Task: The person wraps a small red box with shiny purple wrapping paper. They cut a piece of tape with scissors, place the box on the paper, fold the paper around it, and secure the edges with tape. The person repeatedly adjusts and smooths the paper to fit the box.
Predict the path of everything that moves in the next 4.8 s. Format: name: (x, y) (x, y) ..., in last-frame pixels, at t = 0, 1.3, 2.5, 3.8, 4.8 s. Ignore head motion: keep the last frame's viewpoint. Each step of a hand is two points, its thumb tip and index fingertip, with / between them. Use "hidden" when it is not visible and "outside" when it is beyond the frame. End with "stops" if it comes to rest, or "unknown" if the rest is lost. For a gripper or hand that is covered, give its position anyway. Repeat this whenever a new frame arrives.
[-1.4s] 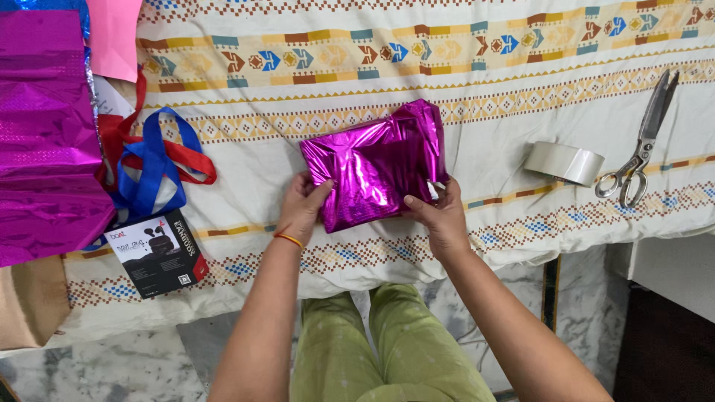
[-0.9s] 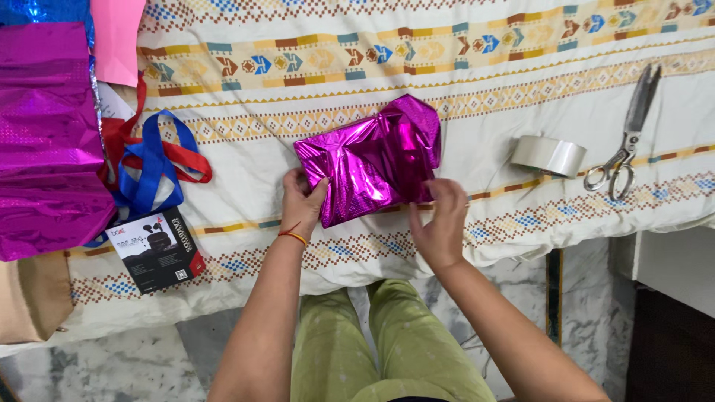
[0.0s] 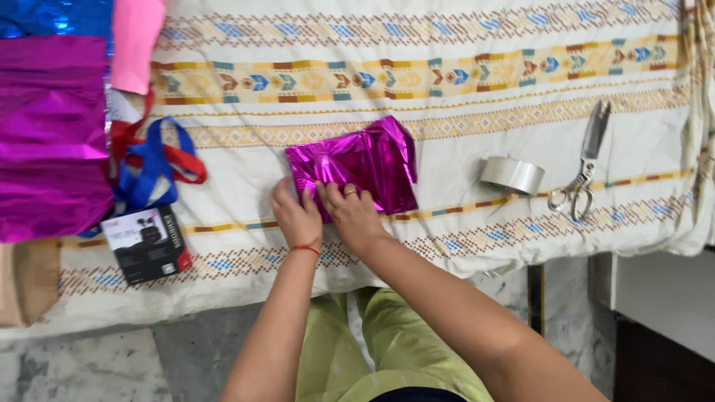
red box wrapped in shiny purple paper: (355, 171) (349, 172) (365, 188) stops
black and white earbuds box: (146, 243) (279, 194) (313, 189) (291, 225) (291, 225)
roll of clear tape: (512, 175) (512, 175) (502, 165) outside (585, 277)
left hand: (308, 190)/(286, 178) (310, 215)/(274, 171) (302, 200)/(262, 174) outside (588, 271)/(592, 265)
right hand: (343, 217)/(322, 183) (341, 210)/(320, 182) (511, 181)/(525, 162) outside (553, 280)/(583, 268)

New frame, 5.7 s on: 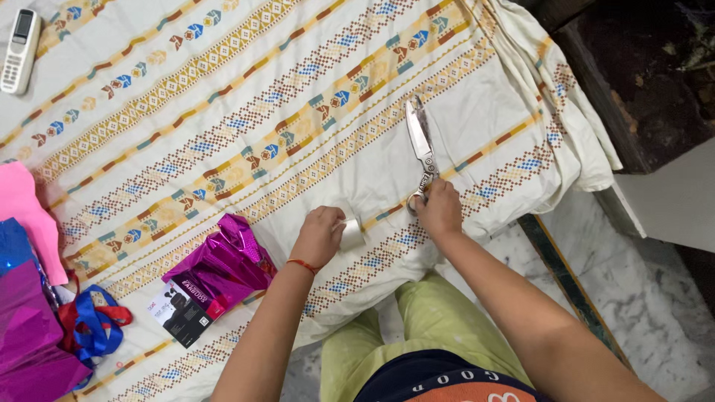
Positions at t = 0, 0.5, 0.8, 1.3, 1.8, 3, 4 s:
metal scissors: (428, 162) (432, 161) (432, 161) (434, 164) (434, 161) (394, 192) (391, 196)
left hand: (341, 226)/(342, 221) (342, 221)/(342, 218) (342, 220)/(341, 218) (338, 217)/(336, 214) (338, 212)/(337, 210) (338, 212)/(338, 211) (327, 199)/(327, 198)
right hand: (416, 200)/(428, 196) (349, 241)/(355, 239) (347, 238)/(360, 238) (432, 203)/(450, 192) (426, 202)/(444, 191) (427, 207)/(430, 187) (424, 210)/(429, 190)

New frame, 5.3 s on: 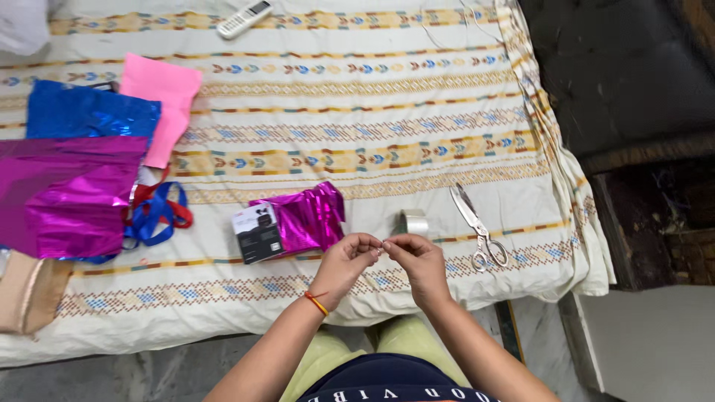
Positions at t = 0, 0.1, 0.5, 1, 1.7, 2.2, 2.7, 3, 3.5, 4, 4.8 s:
black and white earbuds box: (257, 232) (257, 232) (257, 232) (258, 245) (267, 238) (253, 236) (179, 249) (176, 241) stops
piece of clear tape: (382, 243) (368, 249) (310, 290) (302, 241) (289, 227) (287, 226) (285, 224) stops
left hand: (375, 252)/(380, 244) (362, 258)/(366, 250) (306, 268)/(292, 238) (253, 266)/(237, 268) (264, 238)/(266, 235) (247, 238)/(258, 235) (172, 252)/(171, 256) (250, 246)/(236, 241) (269, 233)/(256, 231) (270, 238)/(264, 232) (260, 236)/(252, 230)
right hand: (389, 247)/(388, 241) (373, 251)/(373, 247) (316, 290)/(319, 285) (311, 246)/(311, 235) (296, 233)/(313, 209) (289, 236)/(311, 208) (288, 237)/(303, 207) (287, 240)/(297, 208) (288, 241)/(293, 207) stops

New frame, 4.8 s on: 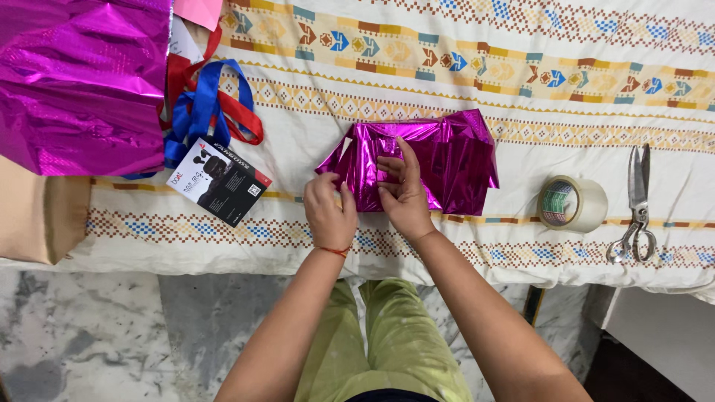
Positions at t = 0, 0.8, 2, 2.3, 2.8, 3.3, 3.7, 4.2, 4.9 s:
left hand: (346, 183)/(336, 173) (348, 182)/(352, 166) (368, 177)/(362, 167) (369, 174)/(364, 165) (373, 176)/(366, 161) (367, 172)/(356, 164) (371, 173)/(358, 166) (373, 175)/(366, 169) (360, 182)/(365, 167)
right hand: (381, 191)/(401, 141) (376, 190)/(400, 138) (379, 188)/(409, 137) (378, 189)/(407, 138) (379, 189)/(408, 141) (380, 197)/(392, 148) (379, 196)/(396, 142) (388, 187)/(411, 135) (397, 178)/(398, 171)

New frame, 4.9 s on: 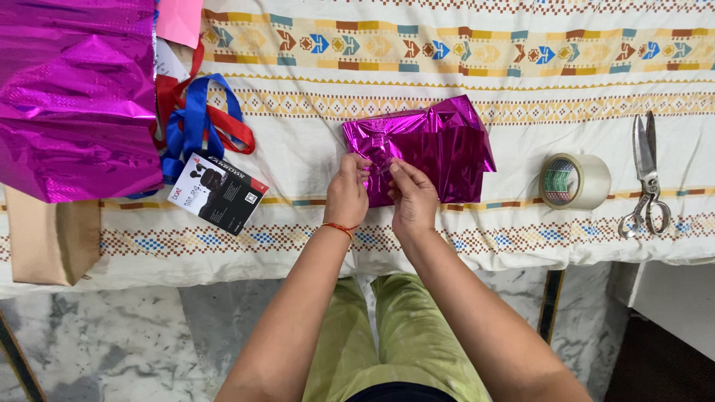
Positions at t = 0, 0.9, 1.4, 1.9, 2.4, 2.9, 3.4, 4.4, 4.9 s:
red box wrapped in shiny purple paper: (418, 153) (420, 149) (419, 151) (420, 151) (421, 150) (417, 152) (418, 154) (442, 177) outside
left hand: (358, 176)/(361, 161) (360, 176)/(366, 156) (359, 177)/(366, 155) (362, 176)/(369, 154) (367, 173)/(372, 157) (365, 163)/(373, 155) (355, 176)/(360, 145) (370, 235)/(354, 189) outside
right hand: (394, 168)/(395, 161) (383, 163)/(393, 163) (384, 167)/(394, 170) (381, 163)/(391, 166) (381, 163)/(390, 165) (379, 165)/(406, 174) (426, 171)/(436, 184) (471, 220)/(475, 191) outside

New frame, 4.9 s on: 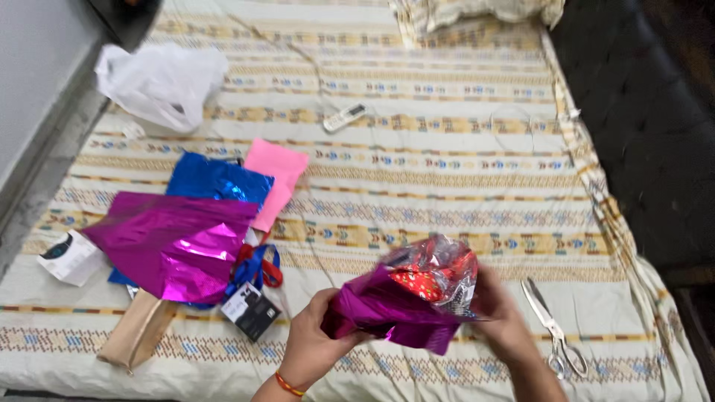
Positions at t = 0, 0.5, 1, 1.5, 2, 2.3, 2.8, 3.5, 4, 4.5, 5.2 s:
red box wrapped in shiny purple paper: (402, 299) (353, 279) (308, 280) (335, 285) (291, 288) (272, 300) (285, 239) (314, 239) (312, 251) (333, 234) (320, 271)
left hand: (368, 336)/(344, 298) (307, 304)/(282, 272) (278, 301)/(234, 272) (269, 315)/(226, 280) (264, 312)/(233, 266) (270, 326)/(252, 268) (281, 305)/(246, 240) (211, 330)/(118, 247) (267, 307)/(265, 245) (201, 364)/(170, 293) (278, 312)/(268, 255)
right hand: (459, 310)/(464, 260) (360, 331)/(389, 281) (310, 306)/(333, 311) (458, 277)/(455, 252) (402, 292)/(388, 274) (400, 348)/(395, 316) (365, 303)/(389, 229) (368, 304)/(412, 249) (367, 302)/(398, 255) (380, 297)/(412, 253) (379, 326)/(429, 279)

